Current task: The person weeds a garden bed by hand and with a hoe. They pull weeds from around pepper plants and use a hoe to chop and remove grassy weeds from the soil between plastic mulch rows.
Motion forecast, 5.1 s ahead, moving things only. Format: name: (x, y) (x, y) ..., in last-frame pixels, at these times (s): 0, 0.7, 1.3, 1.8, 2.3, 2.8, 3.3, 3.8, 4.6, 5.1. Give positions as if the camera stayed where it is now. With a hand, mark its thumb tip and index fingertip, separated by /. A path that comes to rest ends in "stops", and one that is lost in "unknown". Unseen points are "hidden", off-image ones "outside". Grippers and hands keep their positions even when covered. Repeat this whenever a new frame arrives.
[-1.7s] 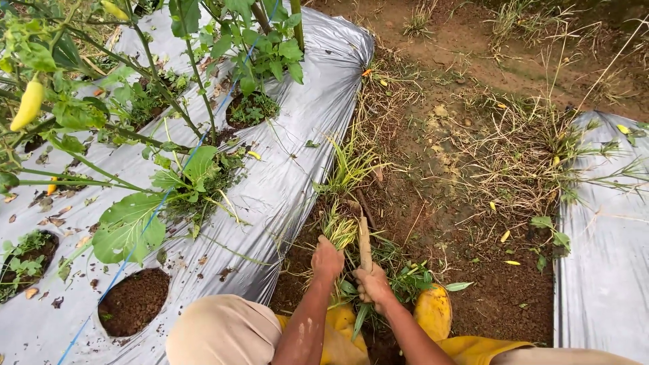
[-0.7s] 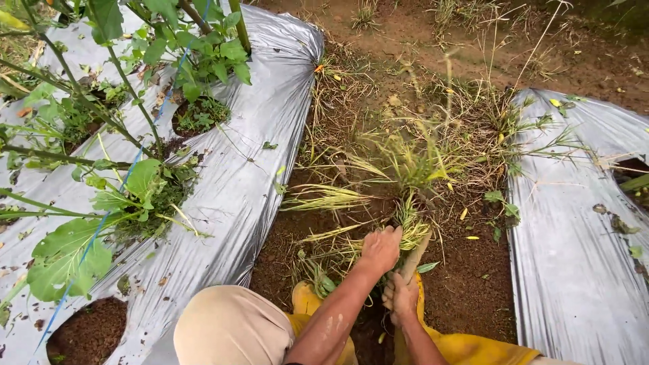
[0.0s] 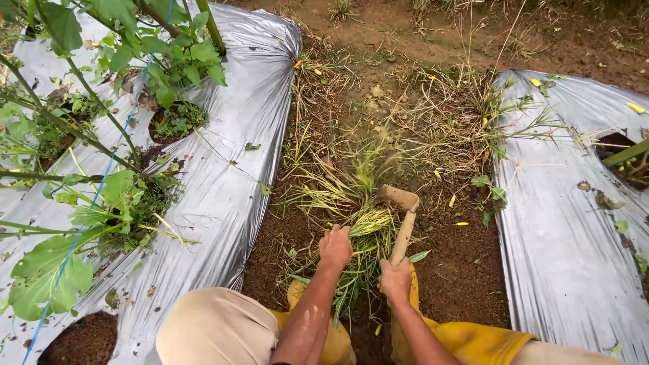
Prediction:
small hoe with wooden handle: (404, 233) (317, 247) (312, 257) (323, 257) (369, 232) (392, 221) (384, 237) (384, 217) (369, 236) (360, 236)
bunch of yellow-green grassy weeds: (369, 223) (348, 243) (348, 243) (348, 243) (348, 243) (348, 243) (361, 242) (349, 200) (350, 223) (350, 223)
left hand: (345, 248)/(350, 236) (304, 265)/(271, 261) (288, 277)/(291, 276) (302, 278)/(299, 272) (349, 246)/(350, 254) (381, 286)/(343, 257) (328, 255)/(337, 260) (318, 203)/(316, 208) (330, 246)/(340, 208) (329, 257)/(333, 234)
right hand: (382, 263)/(388, 264) (322, 280)/(327, 279) (331, 292)/(333, 286) (343, 293)/(345, 283) (392, 269)/(396, 251) (388, 259)/(394, 256) (379, 278)/(386, 276) (371, 259)/(384, 249) (362, 272)/(364, 272) (347, 262)/(350, 259)

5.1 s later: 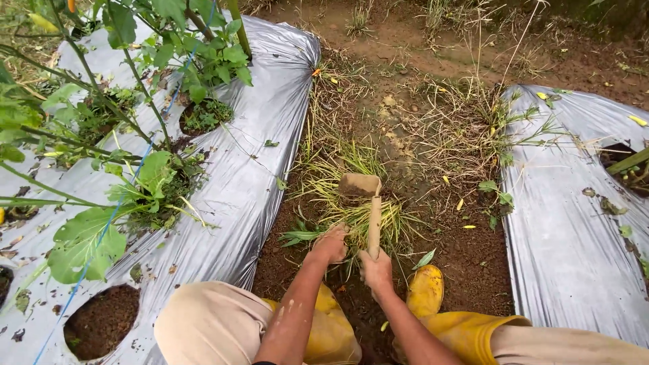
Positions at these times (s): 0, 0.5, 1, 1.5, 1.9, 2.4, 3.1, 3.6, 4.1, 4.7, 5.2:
small hoe with wooden handle: (375, 221) (349, 233) (315, 249) stops
clump of small dark green weeds: (170, 199) (170, 199) (170, 199) (170, 199) (170, 199) (182, 191) (196, 194) (181, 192) (196, 198) (182, 198) (183, 194)
left hand: (341, 250)/(346, 229) (268, 245)/(269, 224) (186, 235)/(186, 227) (171, 232)/(161, 219) (170, 235)/(157, 216) (147, 232)/(139, 216) (168, 231)/(156, 211) (159, 228)/(160, 211) (160, 228)/(162, 215) (171, 233)/(166, 213) (169, 227)/(163, 211)
right hand: (359, 254)/(362, 252) (340, 261)/(355, 265) (233, 234)/(234, 229) (196, 208)/(205, 209) (174, 197)/(191, 189) (179, 199)/(193, 195) (210, 198)/(196, 197) (175, 195)/(191, 200) (205, 207)/(222, 204) (188, 218)/(209, 216) (178, 210)/(200, 207)

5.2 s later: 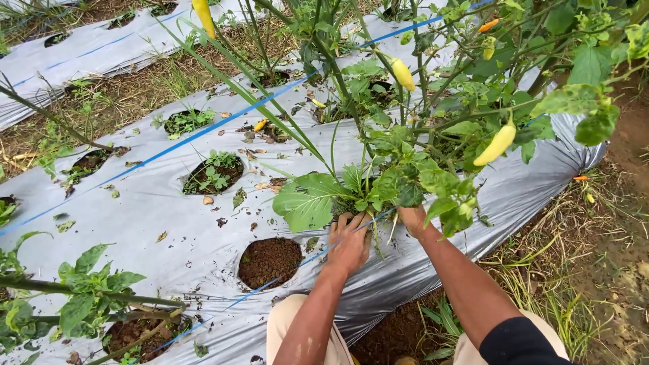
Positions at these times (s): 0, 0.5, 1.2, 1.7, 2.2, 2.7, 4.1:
clump of small dark green weeds: (390, 213) (383, 216) (375, 219) (380, 218) (378, 219) (417, 246) hidden
left hand: (368, 238)/(372, 219) (368, 238)/(368, 223) (359, 237)/(356, 220) (362, 235)/(359, 219) (364, 240)/(363, 222) (404, 277)/(406, 258) (361, 234)/(368, 217)
right hand: (378, 225)/(391, 232) (369, 221)/(384, 225) (376, 224)/(380, 220) (386, 214)/(394, 225) (386, 212)/(395, 227) (419, 241)/(425, 234) (373, 211)/(371, 212)

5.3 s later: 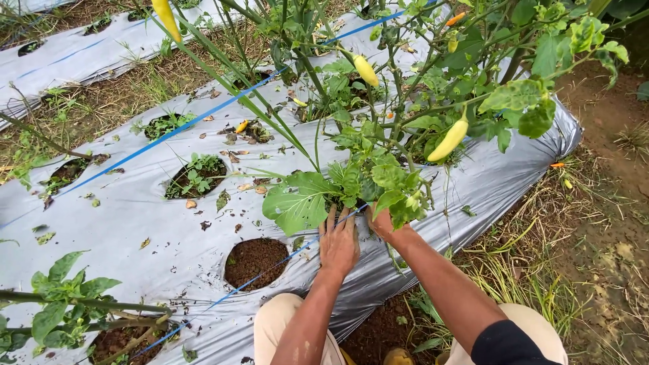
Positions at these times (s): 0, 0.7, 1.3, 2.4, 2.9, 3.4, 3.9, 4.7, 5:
long-bladed green grass weed: (276, 124) (276, 124) (276, 124) (251, 140) (266, 180) (260, 171) (342, 243) (391, 266) (388, 265)
left hand: (354, 232)/(353, 213) (351, 229)/(349, 211) (343, 225)/(347, 203) (332, 224)/(323, 204) (335, 228)/(328, 209) (348, 238)/(341, 218) (395, 277)/(394, 263) (467, 318)/(463, 310) (427, 288)/(423, 290)
right hand: (349, 225)/(352, 229) (363, 236)/(369, 239) (351, 219)/(347, 217) (331, 213)/(336, 211) (337, 221)/(343, 220) (341, 227)/(347, 226) (413, 267)/(418, 268) (495, 319)/(499, 310) (456, 286)/(453, 278)

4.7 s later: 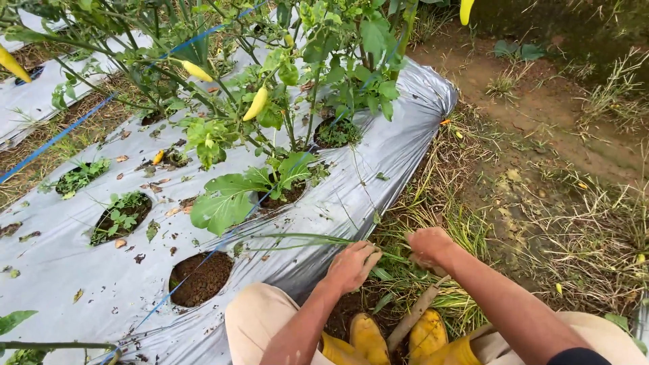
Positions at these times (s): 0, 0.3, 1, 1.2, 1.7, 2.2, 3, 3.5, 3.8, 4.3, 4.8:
long-bladed green grass weed: (324, 240) (319, 239) (347, 197) (347, 197) (347, 197) (347, 197) hidden hidden hidden hidden hidden
small round-leaved weed cluster: (121, 215) (121, 215) (121, 215) (121, 215) (121, 215) (121, 215) (113, 212) (118, 199) (127, 204) (110, 212) (128, 208)
left hand: (378, 255)/(378, 251) (343, 242)/(344, 246) (237, 247)/(238, 244) (194, 246)/(196, 242) (125, 237)/(109, 237) (111, 249)/(89, 238) (108, 253)/(76, 243) (114, 247)/(107, 237) stops
right hand: (416, 254)/(418, 247) (374, 236)/(372, 232) (255, 241)/(257, 237) (232, 236)/(240, 231) (170, 241)/(168, 233) (116, 237)/(129, 230) (87, 241)/(84, 234) (108, 205)/(120, 204) (125, 212)/(127, 200) (107, 219)/(104, 207) (120, 214)/(121, 203)

